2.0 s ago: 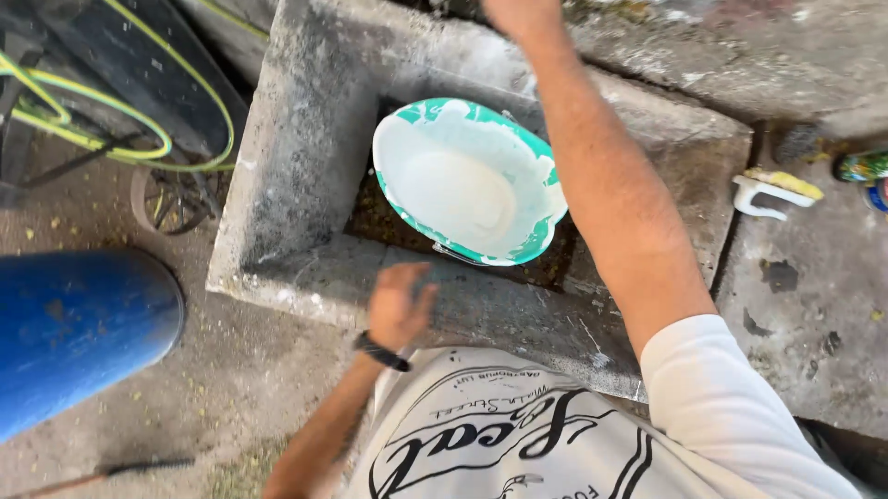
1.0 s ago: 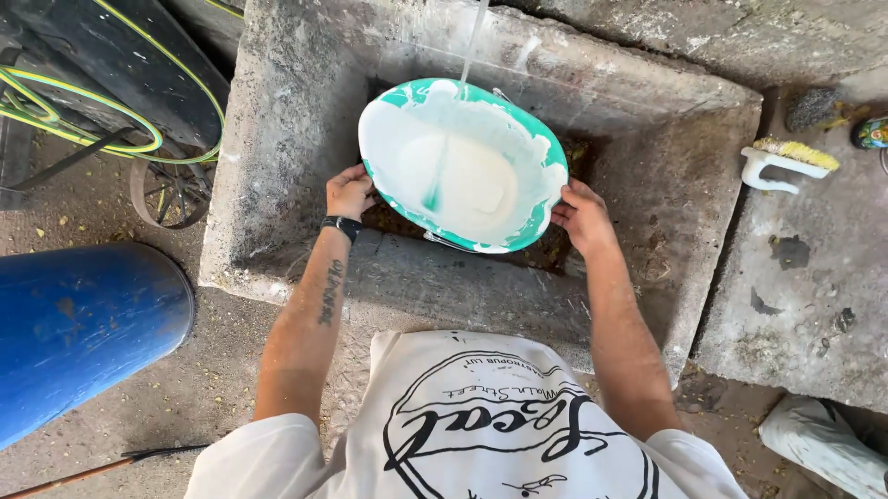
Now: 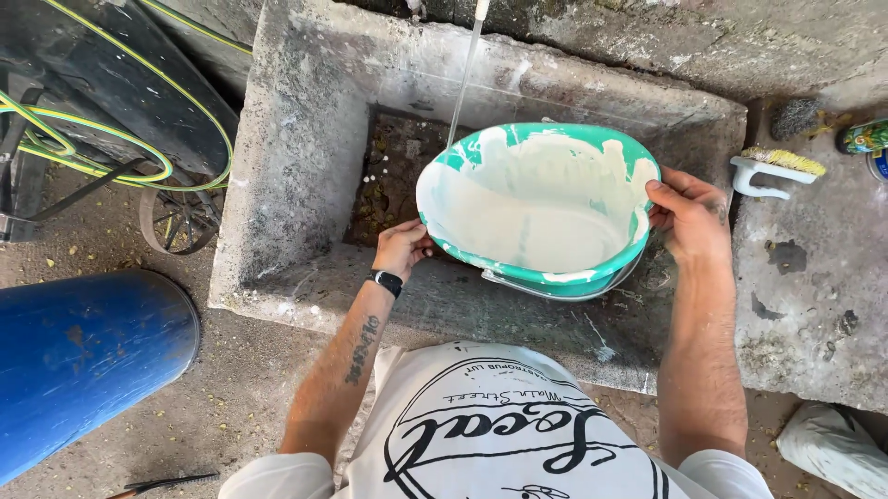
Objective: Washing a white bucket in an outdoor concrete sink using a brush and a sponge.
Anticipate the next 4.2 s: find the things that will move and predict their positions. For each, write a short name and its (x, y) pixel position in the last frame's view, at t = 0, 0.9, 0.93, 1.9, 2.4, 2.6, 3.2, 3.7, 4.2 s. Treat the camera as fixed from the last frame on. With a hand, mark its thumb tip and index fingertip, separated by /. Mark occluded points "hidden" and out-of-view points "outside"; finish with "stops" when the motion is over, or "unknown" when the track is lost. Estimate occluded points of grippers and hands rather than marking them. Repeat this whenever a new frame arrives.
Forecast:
green bucket coated with white paint: (537, 208) (543, 213) (543, 214) (560, 179) (549, 182) (519, 196) (463, 195) (404, 217) (426, 195)
left hand: (421, 226)/(425, 219) (428, 229)/(433, 223) (428, 229)/(433, 223) (442, 199)/(449, 186) (425, 172)/(436, 173) (407, 184)/(415, 186) (391, 220)/(398, 224) (424, 234)/(418, 216) (520, 269)/(504, 221)
right hand: (649, 187)/(647, 171) (658, 195)/(655, 179) (658, 195)/(655, 179) (667, 196)/(676, 171) (655, 194)/(662, 174) (628, 192)/(630, 179) (604, 172)/(593, 186) (533, 199)/(517, 203) (499, 186)/(496, 182)

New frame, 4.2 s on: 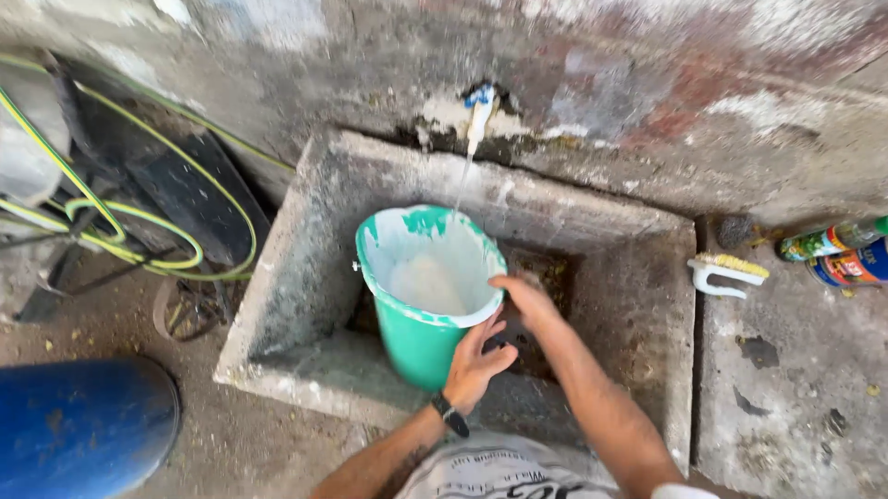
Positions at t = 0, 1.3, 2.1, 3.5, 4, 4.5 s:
green bucket coated with white paint: (429, 284) (455, 269) (461, 264) (463, 271) (453, 270) (449, 268)
white scrub brush with yellow bristles: (727, 274) (709, 255) (375, 241) (394, 262) (384, 239) (402, 280)
left hand: (512, 353)/(497, 310) (369, 280)/(366, 274) (366, 268)/(379, 267) (365, 277)/(372, 275) (361, 271)/(367, 293) (358, 268)/(366, 290)
right hand: (494, 280)/(491, 277) (672, 272)/(687, 261) (398, 250)/(397, 261) (407, 263)/(410, 266) (401, 259)/(401, 267) (410, 293)/(420, 292)

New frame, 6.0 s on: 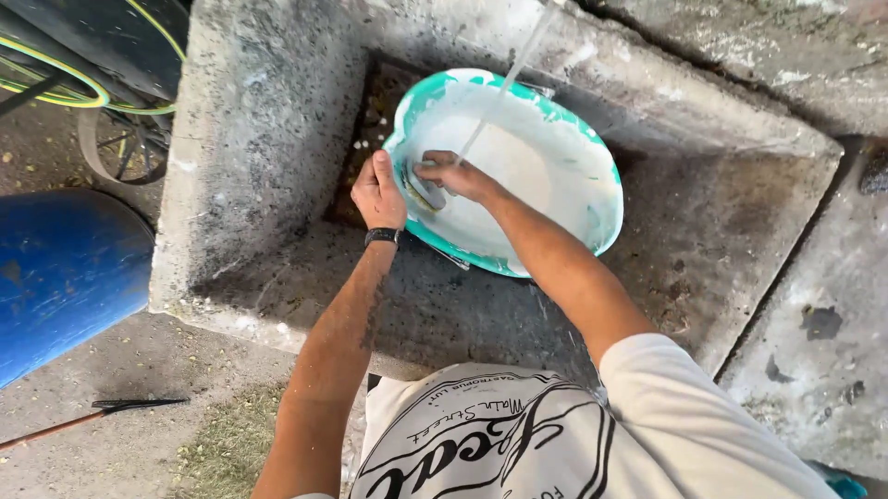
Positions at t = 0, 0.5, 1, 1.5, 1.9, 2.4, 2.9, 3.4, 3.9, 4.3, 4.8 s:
green bucket coated with white paint: (506, 172) (506, 170) (511, 170) (522, 163) (510, 162) (524, 158) (519, 169) (520, 189) (516, 180) (518, 179) (523, 181)
white scrub brush with yellow bristles: (423, 187) (492, 224) (440, 211) (399, 162) (402, 118) (407, 169) (467, 196) (478, 112) (466, 107) (482, 120) (469, 167)
left hand: (379, 151)/(386, 176) (380, 151)/(390, 171) (371, 164)/(391, 180) (380, 159)/(400, 163) (373, 154)/(392, 172) (363, 151)/(412, 147) (422, 146)/(396, 122) (416, 176)/(408, 147) (411, 170)/(404, 137) stops
right hand: (421, 181)/(422, 177) (484, 229)/(493, 215) (428, 218)/(438, 214) (395, 174)/(416, 160) (392, 124)/(407, 111) (409, 171)/(417, 159) (458, 203)/(475, 201) (477, 121)/(481, 120) (471, 135)/(474, 141) (478, 148)/(478, 142) (468, 165)/(481, 163)

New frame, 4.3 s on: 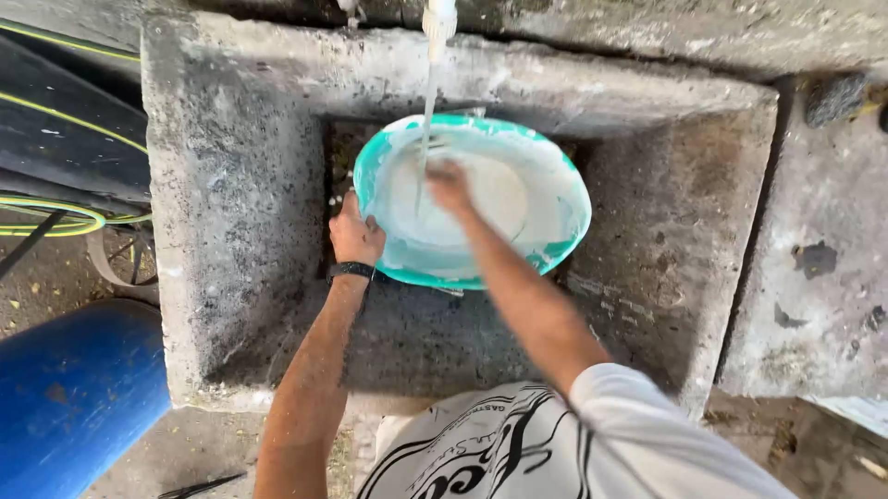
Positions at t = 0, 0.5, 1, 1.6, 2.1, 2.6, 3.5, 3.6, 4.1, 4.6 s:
white scrub brush with yellow bristles: (433, 152) (434, 197) (491, 160) (427, 142) (425, 113) (405, 117) (396, 143) (443, 121) (485, 144) (468, 135)
right hand: (437, 178)/(436, 173) (432, 196)/(445, 190) (473, 172)/(479, 174) (435, 150)/(445, 153) (409, 123)/(430, 109) (405, 136)/(403, 119) (398, 155)/(408, 146) (432, 144)/(434, 135) (440, 167)/(430, 147) (461, 153)/(458, 140)

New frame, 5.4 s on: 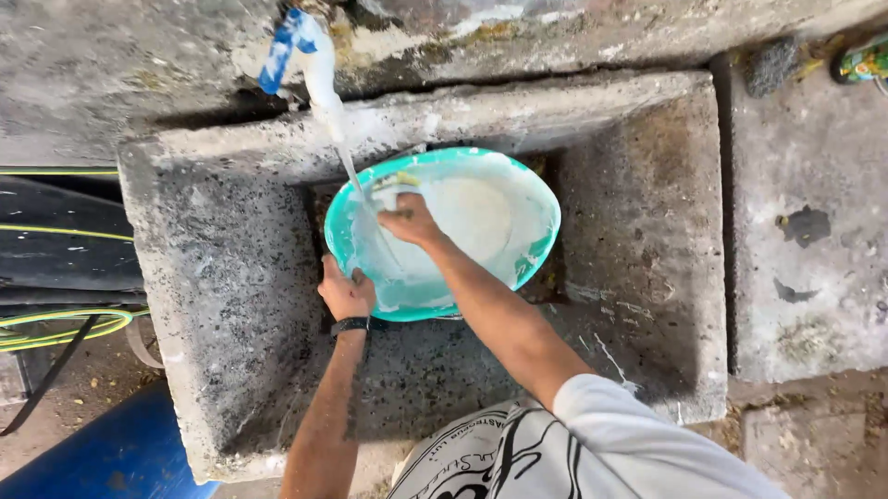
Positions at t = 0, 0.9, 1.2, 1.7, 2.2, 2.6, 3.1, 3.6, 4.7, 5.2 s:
green bucket coated with white paint: (443, 234) (454, 247) (455, 245) (450, 243) (445, 239) (444, 242) (443, 236) (444, 239) (449, 237) (467, 235)
white scrub brush with yellow bristles: (393, 191) (406, 210) (435, 203) (475, 209) (480, 206) (523, 230) (469, 294) (488, 296) (486, 318) (411, 291)
left hand: (355, 273)/(337, 261) (364, 280)/(338, 262) (365, 279)/(346, 264) (363, 279)/(347, 273) (348, 267)/(337, 264) (350, 269)/(335, 256) (352, 264)/(334, 252) (352, 263)/(336, 252) (354, 257)/(342, 248) (358, 254)/(349, 243)
right hand: (396, 213)/(399, 214) (405, 236)/(418, 233) (418, 234)/(422, 224) (462, 243)/(472, 232) (489, 237)/(496, 219) (502, 250)/(502, 244) (459, 267)/(464, 266) (479, 297)/(481, 264) (479, 296)/(476, 258) (409, 285)/(413, 253)

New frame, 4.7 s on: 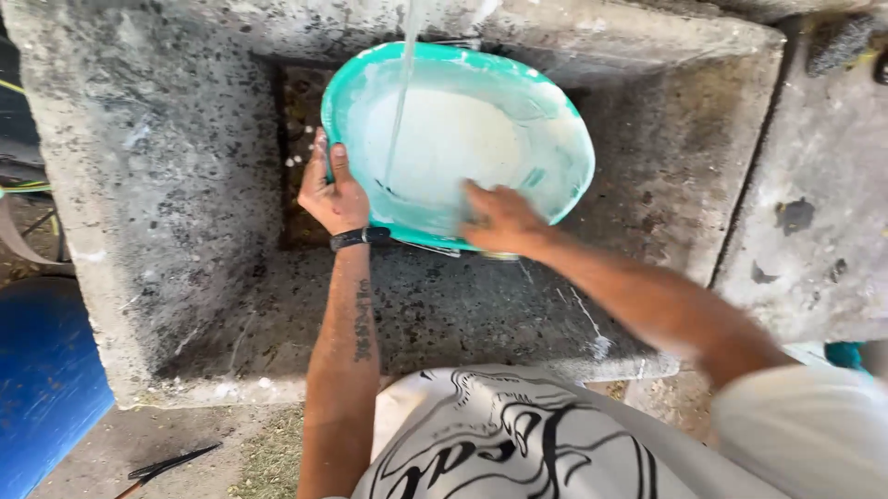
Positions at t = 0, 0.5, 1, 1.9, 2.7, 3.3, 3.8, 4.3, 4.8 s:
green bucket coated with white paint: (458, 147) (478, 149) (472, 145) (484, 154) (469, 149) stops
white scrub brush with yellow bristles: (494, 244) (402, 202) (711, 222) (806, 250) stops
left hand: (340, 146)/(323, 132) (345, 143)/(333, 127) (344, 135)/(327, 117) (348, 149)/(341, 134) (334, 153)/(330, 133) (332, 153)/(326, 135) stops
right hand: (476, 222)/(476, 180) (395, 196)/(400, 162) (655, 219)/(697, 176) (431, 202)/(420, 186) (449, 107)/(443, 91) (441, 123)/(442, 125) (467, 112)/(476, 101) (392, 112)/(374, 115) (426, 125)/(416, 136)

